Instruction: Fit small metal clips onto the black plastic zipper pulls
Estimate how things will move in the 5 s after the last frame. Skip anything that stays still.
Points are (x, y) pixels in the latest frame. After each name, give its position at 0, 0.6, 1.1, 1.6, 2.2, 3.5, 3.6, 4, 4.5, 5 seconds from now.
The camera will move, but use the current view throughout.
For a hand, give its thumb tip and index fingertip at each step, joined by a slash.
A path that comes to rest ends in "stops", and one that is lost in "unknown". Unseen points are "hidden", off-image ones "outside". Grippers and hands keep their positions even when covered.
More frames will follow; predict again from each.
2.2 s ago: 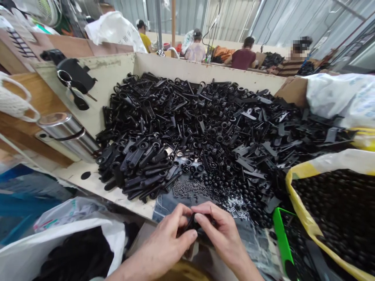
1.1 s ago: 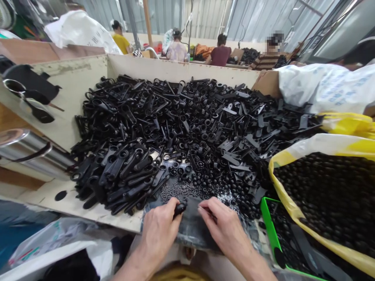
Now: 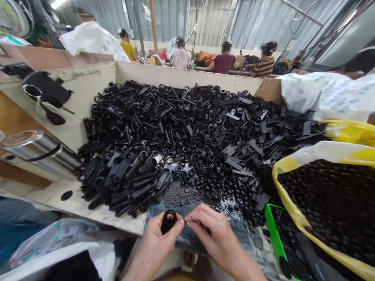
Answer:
black plastic handle with ring end: (168, 222) (173, 217) (182, 223) (182, 228) (181, 225) (181, 221) (183, 221) (182, 217) (181, 212) (188, 215)
thin metal pick tool: (194, 222) (206, 224) (215, 230) (203, 233) hidden hidden hidden hidden hidden (213, 211)
left hand: (186, 218)/(181, 226) (194, 214)/(188, 222) (201, 217)/(194, 226) (194, 247)/(193, 227) (186, 228)/(189, 225) (184, 222)/(186, 220) (184, 223)/(187, 220) unknown
right hand: (190, 220)/(185, 226) (196, 220)/(191, 223) (203, 224)/(199, 224) (189, 230)/(187, 231) (194, 235)/(183, 226) (195, 228)/(191, 239) (195, 230)/(190, 239) (186, 234)/(183, 225) (196, 242)/(189, 225) (221, 208)/(216, 217)

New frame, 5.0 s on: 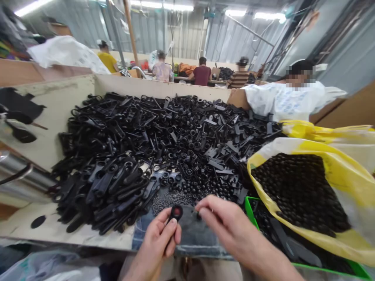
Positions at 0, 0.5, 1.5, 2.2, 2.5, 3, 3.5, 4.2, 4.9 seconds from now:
black plastic handle with ring end: (174, 219) (168, 224) (170, 221) (173, 215) (174, 215) (183, 220) (147, 215) hidden hidden
thin metal pick tool: (195, 211) (173, 226) hidden hidden hidden hidden hidden hidden (214, 188)
flat black plastic cover plate: hidden hidden (213, 160) (177, 220) (177, 219) (182, 223) (145, 218) hidden hidden
small black plastic ring insert: hidden hidden hidden hidden hidden hidden hidden (165, 176) (201, 184)
left hand: (177, 216)/(178, 214) (171, 221)/(174, 216) (175, 211)/(174, 211) (171, 216)/(172, 202) (176, 215)/(174, 203) (183, 222)/(182, 211) (145, 221)/(144, 204) (144, 181)/(152, 175) (172, 161)/(171, 160)
right hand: (201, 207)/(198, 216) (185, 232)/(177, 239) (218, 166)/(219, 166) (179, 226)/(181, 234) (179, 226)/(179, 232) (183, 223)/(183, 216) unknown

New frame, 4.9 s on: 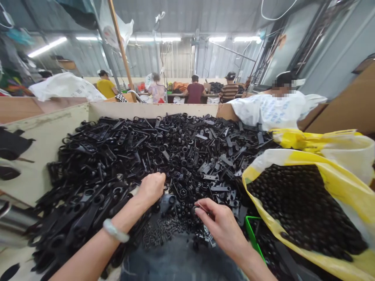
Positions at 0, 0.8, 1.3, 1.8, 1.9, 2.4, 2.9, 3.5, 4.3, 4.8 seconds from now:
black plastic handle with ring end: hidden (162, 276) (171, 278) outside outside outside outside outside (153, 260) (167, 236)
thin metal pick tool: (209, 212) (194, 242) hidden hidden hidden hidden (185, 262) (180, 275) (200, 250) (175, 236)
small black plastic ring insert: (195, 209) (178, 249) (175, 271) outside outside outside (170, 272) (169, 278) hidden hidden
right hand: (196, 208)/(194, 211) (179, 241)/(179, 246) (181, 264)/(171, 266) (186, 279)/outside outside outside/(175, 275) (171, 263)/(168, 261) outside/(164, 268) (188, 248)/(184, 248) (179, 236)/(180, 245)

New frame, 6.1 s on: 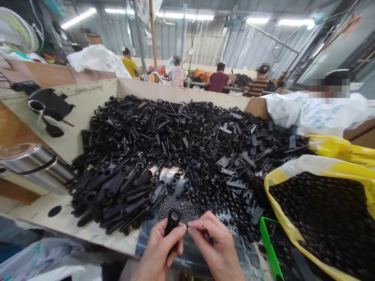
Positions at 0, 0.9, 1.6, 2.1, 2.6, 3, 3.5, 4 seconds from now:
black plastic handle with ring end: (172, 225) (178, 229) (187, 243) (188, 239) (186, 238) (182, 235) (182, 235) (187, 235)
thin metal pick tool: (203, 233) (212, 242) (216, 244) (205, 247) hidden hidden hidden hidden
left hand: (187, 222)/(182, 233) (194, 228)/(188, 241) (196, 255)/(199, 247) (197, 256)/(200, 241) (188, 242)/(190, 240) (186, 239)/(187, 235) (186, 245)/(181, 230) (193, 243)/(190, 232)
right hand: (192, 226)/(186, 230) (198, 233)/(194, 238) (203, 237)/(200, 237) (200, 239)/(195, 238) (198, 254)/(188, 245) (199, 250)/(188, 250) (194, 248)/(190, 261) (197, 249)/(192, 256)

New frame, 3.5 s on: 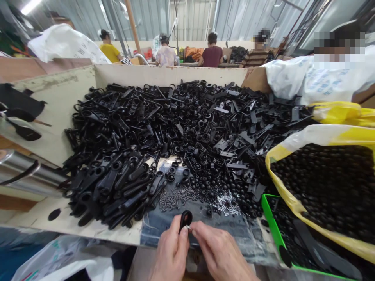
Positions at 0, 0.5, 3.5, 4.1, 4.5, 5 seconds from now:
black plastic handle with ring end: (185, 222) (189, 221) (214, 275) (221, 233) (215, 222) (224, 253)
flat black plastic cover plate: hidden hidden outside (227, 241) (217, 227) (222, 258)
left hand: (189, 230)/(184, 217) (195, 228)/(192, 217) (210, 249)/(223, 245) (221, 228)/(220, 208) (226, 229)/(218, 210) (230, 271)/(204, 212)
right hand: (197, 232)/(194, 244) (200, 233)/(195, 240) outside (238, 264)/(227, 242) (231, 256)/(220, 233) (228, 261)/(224, 260)

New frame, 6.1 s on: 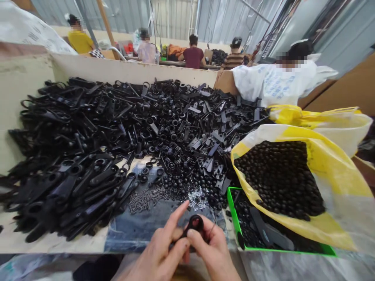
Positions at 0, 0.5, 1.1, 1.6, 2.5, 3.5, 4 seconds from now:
black plastic handle with ring end: (190, 229) (144, 214) hidden hidden hidden hidden hidden
flat black plastic cover plate: (186, 233) (140, 219) hidden hidden hidden hidden hidden
left hand: (188, 239)/(186, 203) (133, 228)/(141, 208) (76, 185)/(87, 174) (88, 192)/(95, 178) (123, 146)/(129, 142) (140, 217)/(151, 210) unknown
right hand: (189, 232)/(191, 240) (137, 209)/(143, 201) (141, 178)/(136, 180) (161, 162)/(157, 164) (151, 129)/(156, 128) (158, 190)/(157, 195) unknown

